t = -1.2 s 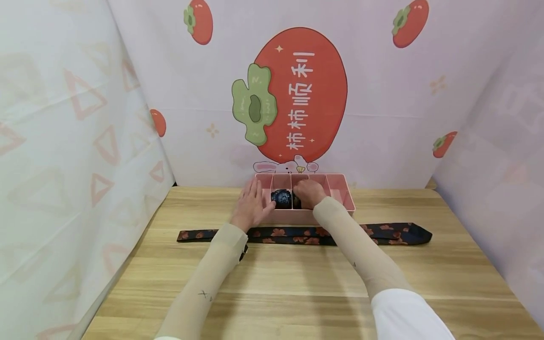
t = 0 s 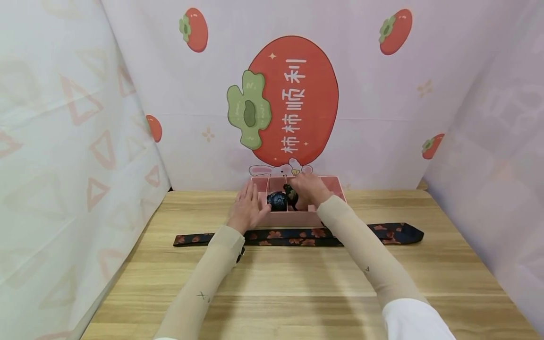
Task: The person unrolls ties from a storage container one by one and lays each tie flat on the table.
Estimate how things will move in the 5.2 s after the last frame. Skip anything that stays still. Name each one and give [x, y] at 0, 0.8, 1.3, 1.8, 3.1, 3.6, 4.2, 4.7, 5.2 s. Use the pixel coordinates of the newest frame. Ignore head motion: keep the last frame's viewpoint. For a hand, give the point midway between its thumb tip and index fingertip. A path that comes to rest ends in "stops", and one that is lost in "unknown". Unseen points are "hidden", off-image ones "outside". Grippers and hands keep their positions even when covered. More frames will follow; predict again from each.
black tie with cream flowers: [291, 195] [298, 190] [304, 212] [300, 244] [305, 265] [305, 266] [305, 269] [307, 266] [315, 265]
right hand: [294, 199] [303, 196] [310, 222] [301, 242] [314, 248] [305, 246] [297, 262] [312, 258] [331, 256]

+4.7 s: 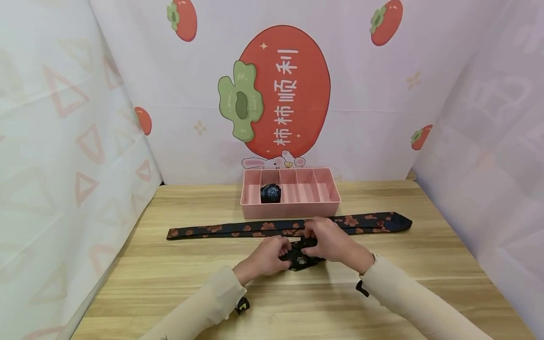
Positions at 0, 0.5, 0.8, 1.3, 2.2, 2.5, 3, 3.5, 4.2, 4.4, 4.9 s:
black tie with cream flowers: [300, 255] [308, 254] [305, 256] [301, 257] [304, 256] [304, 257] [298, 256] [296, 258] [290, 258] stops
left hand: [290, 259] [288, 259] [281, 260] [280, 259] [273, 259] [273, 260] [269, 260] [258, 261] [254, 261] [251, 260] [246, 260]
right hand: [305, 247] [323, 245] [326, 247] [308, 248] [329, 247] [330, 246] [319, 251] [329, 251] [316, 254] [320, 252] [335, 252]

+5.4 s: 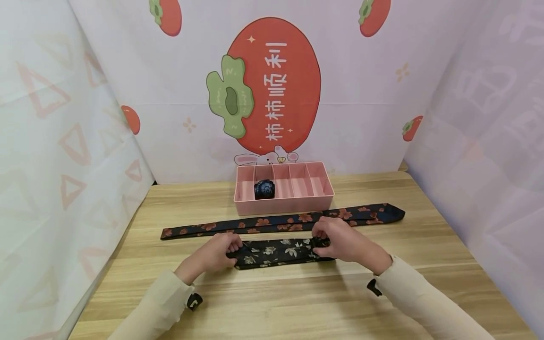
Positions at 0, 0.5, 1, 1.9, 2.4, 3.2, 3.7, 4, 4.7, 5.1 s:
black tie with cream flowers: [280, 252] [280, 251] [279, 251] [274, 253] [272, 252] [280, 252] [272, 253] [274, 253] [268, 254] [269, 253]
left hand: [238, 257] [230, 257] [229, 258] [217, 260] [217, 260] [217, 260] [207, 262] [203, 262] [200, 263] [191, 263]
right hand: [314, 247] [328, 243] [321, 241] [329, 243] [317, 245] [345, 241] [332, 244] [341, 241] [331, 244] [345, 241]

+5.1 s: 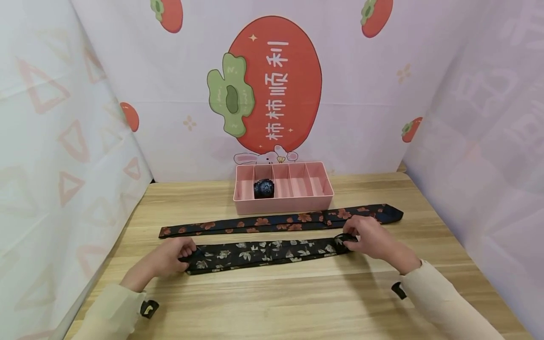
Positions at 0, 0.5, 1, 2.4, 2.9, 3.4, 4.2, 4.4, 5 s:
left hand: [189, 262] [189, 262] [182, 261] [176, 261] [175, 261] [168, 262] [166, 262] stops
right hand: [344, 241] [337, 240] [349, 238] [362, 235] [351, 237] [370, 236] [371, 235] [380, 236] [373, 234]

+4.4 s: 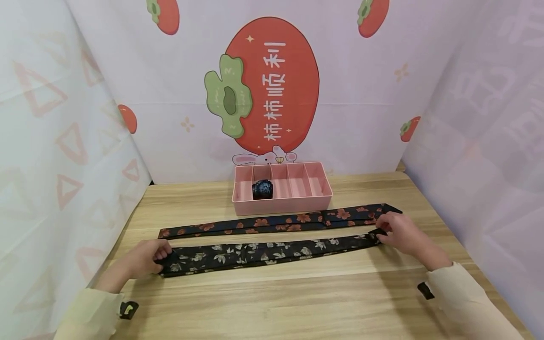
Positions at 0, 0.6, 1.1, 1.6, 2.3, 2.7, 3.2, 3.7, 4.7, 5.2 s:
black tie with cream flowers: [269, 253] [269, 253] [274, 253] [276, 251] stops
left hand: [163, 262] [163, 263] [162, 264] [165, 260] [169, 252] [189, 216] [227, 184] [243, 181] [246, 184] unknown
right hand: [379, 236] [372, 234] [390, 233] [395, 235] [393, 225] [356, 201] [303, 186] [265, 184] [262, 193] [261, 192]

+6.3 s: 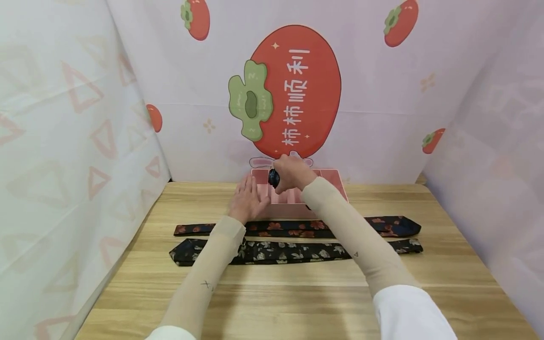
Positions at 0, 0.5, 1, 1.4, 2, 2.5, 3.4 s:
blue patterned tie: [275, 178] [291, 182] [311, 206] [316, 235] [313, 275] [313, 280] [324, 280]
right hand: [276, 183] [288, 182] [314, 218] [315, 250] [312, 278] [316, 283] [336, 279]

